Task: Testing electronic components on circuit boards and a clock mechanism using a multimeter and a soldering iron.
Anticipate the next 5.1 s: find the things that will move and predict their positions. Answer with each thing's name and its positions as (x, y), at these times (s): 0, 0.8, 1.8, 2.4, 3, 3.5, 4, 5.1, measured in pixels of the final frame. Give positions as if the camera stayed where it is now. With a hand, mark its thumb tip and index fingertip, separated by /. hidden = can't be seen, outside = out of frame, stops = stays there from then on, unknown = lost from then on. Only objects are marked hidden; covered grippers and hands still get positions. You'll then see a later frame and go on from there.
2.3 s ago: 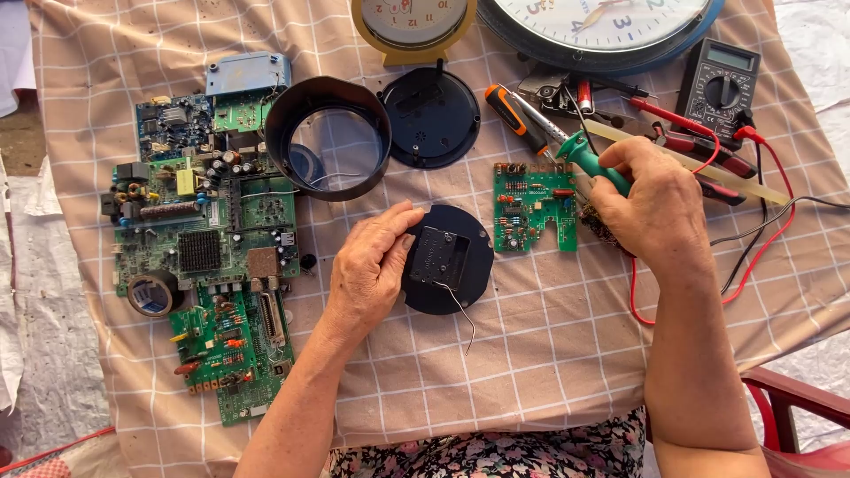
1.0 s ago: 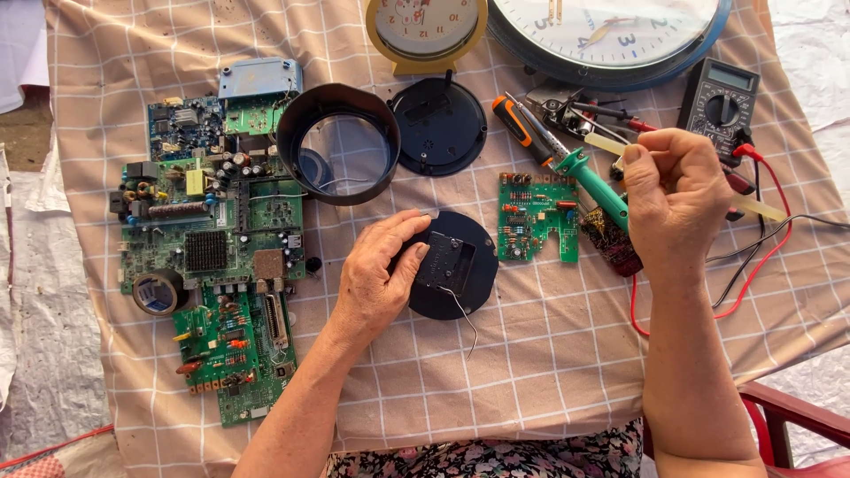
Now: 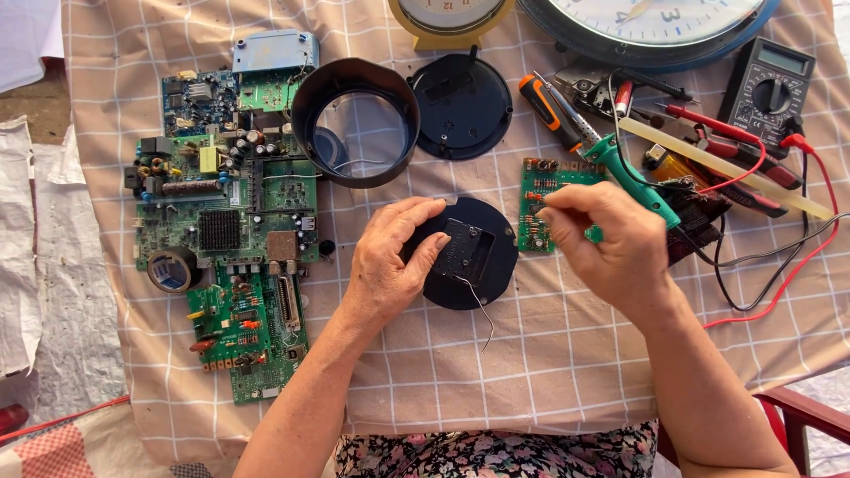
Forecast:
black multimeter probe with lead: (656, 85) (664, 82) (670, 87) (682, 84) (685, 83) (685, 82) (682, 82) (671, 91)
right hand: (542, 208)/(543, 198) (770, 119)/(778, 124) (653, 180)/(654, 152) (633, 204)/(633, 203) (630, 175)/(648, 194) outside outside (790, 107)/(773, 105)

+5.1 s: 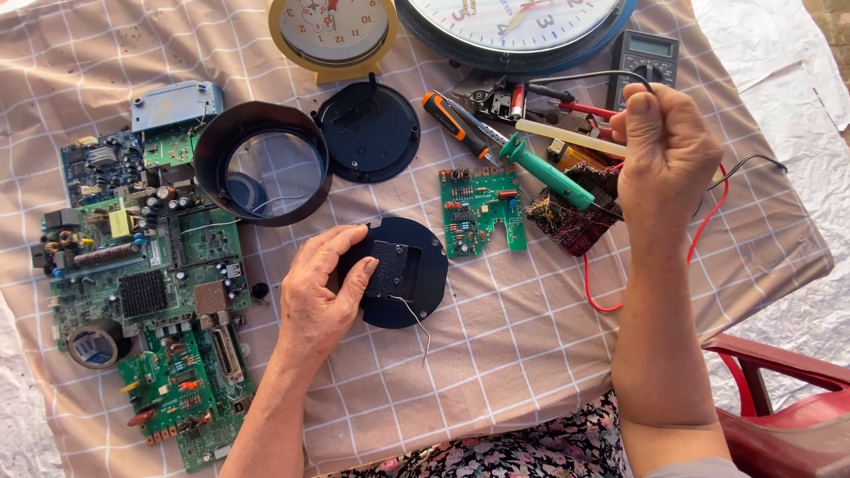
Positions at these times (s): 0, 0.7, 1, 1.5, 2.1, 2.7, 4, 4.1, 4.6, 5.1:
black multimeter probe with lead: (547, 92) (537, 94) (552, 83) (540, 80) (599, 58) (459, 236) (450, 250) (452, 250) (452, 252) (468, 249)
left hand: (370, 260)/(362, 229) (371, 258)/(362, 228) (368, 258)/(360, 229) (362, 258)/(354, 231) (356, 256)/(351, 230) (355, 247)/(342, 223) (354, 251)/(348, 246) (352, 252)/(347, 249) (345, 242)/(340, 241) (349, 240)/(341, 223)
right hand: (638, 93)/(629, 93) (579, 123)/(580, 111) (576, 108)/(575, 100) (551, 89)/(546, 84) (583, 80)/(590, 78) (481, 215)/(484, 214) (471, 221)/(465, 231) (472, 221)/(464, 231) (472, 221)/(466, 232) (498, 216)/(486, 226)

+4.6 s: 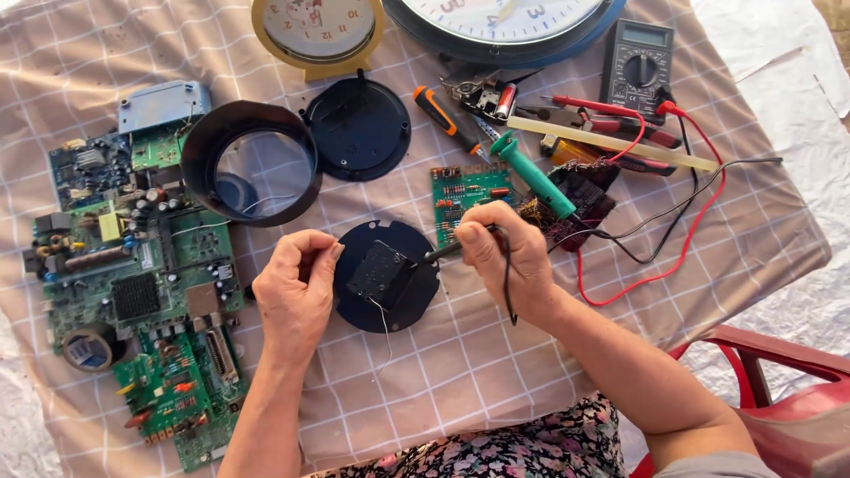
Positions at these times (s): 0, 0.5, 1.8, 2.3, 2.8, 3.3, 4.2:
black multimeter probe with lead: (444, 251) (458, 249) (433, 263) (428, 272) (453, 253) (449, 245) (448, 246)
left hand: (336, 243)/(331, 242) (339, 241)/(331, 225) (342, 249)/(347, 234) (342, 250)/(349, 234) (403, 308)/(349, 224) (400, 295)/(366, 223) (396, 292)/(367, 223)
right hand: (462, 220)/(457, 231) (488, 214)/(477, 224) (456, 248)/(452, 247) (445, 267)/(446, 253) (482, 237)/(481, 233) (478, 230)/(479, 227) (473, 226)/(477, 228)

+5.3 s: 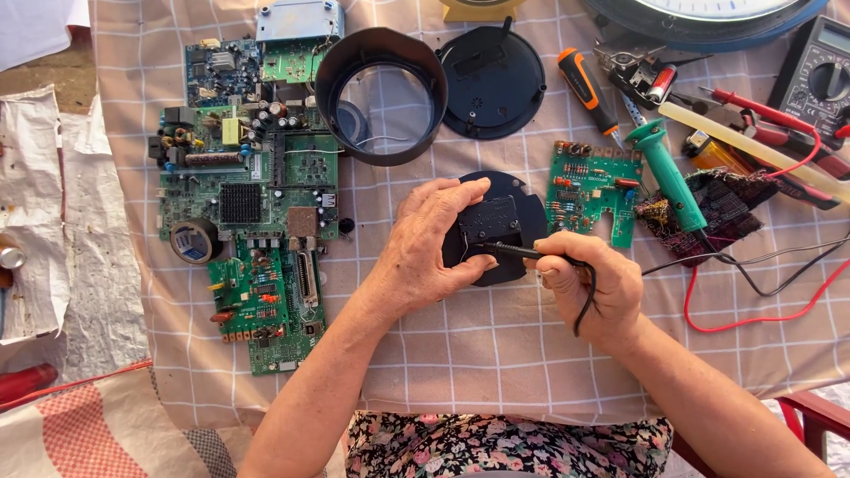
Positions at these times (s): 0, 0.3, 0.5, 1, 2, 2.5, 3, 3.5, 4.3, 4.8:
black multimeter probe with lead: (515, 251) (514, 253) (554, 241) (686, 180) (599, 204) stops
right hand: (535, 256)/(538, 241) (524, 258)/(526, 244) (585, 240)/(574, 232) (768, 169)/(728, 176) (622, 184)/(619, 191) (620, 182)/(621, 192) stops

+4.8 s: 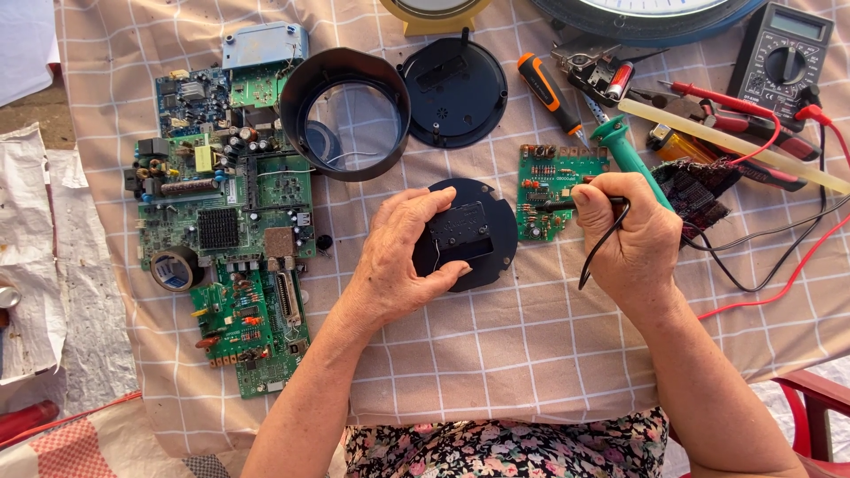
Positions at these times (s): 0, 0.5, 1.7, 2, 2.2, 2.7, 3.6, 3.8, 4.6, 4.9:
black multimeter probe with lead: (562, 204) (538, 226) (530, 225) (538, 220) (578, 197) (574, 193) (545, 218) (546, 212) (534, 214) (532, 213)
right hand: (579, 183)/(585, 192) (574, 213)/(570, 215) (556, 213)/(556, 216) (570, 212)/(566, 214) (630, 180)/(612, 188) (606, 169)/(602, 183) (586, 193)/(568, 202) (586, 190)/(568, 199) (560, 202)/(557, 198) (558, 203)/(553, 199)

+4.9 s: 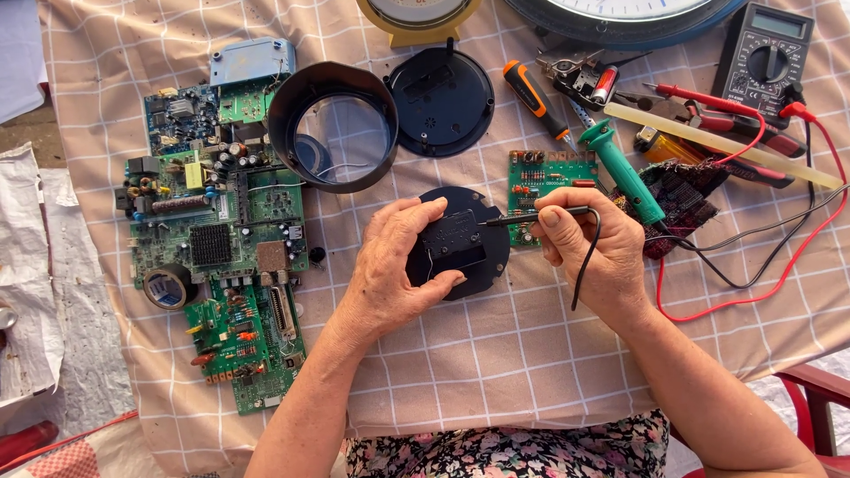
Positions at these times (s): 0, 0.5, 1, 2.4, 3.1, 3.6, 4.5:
black multimeter probe with lead: (522, 219) (521, 220) (521, 220) (578, 198) (549, 210) (547, 211) (504, 265)
right hand: (546, 209)/(542, 205) (544, 214)/(539, 209) (542, 213)/(538, 209) (604, 174)/(607, 185) (562, 188)/(569, 196) (557, 189)/(568, 199) (517, 279)/(513, 261)

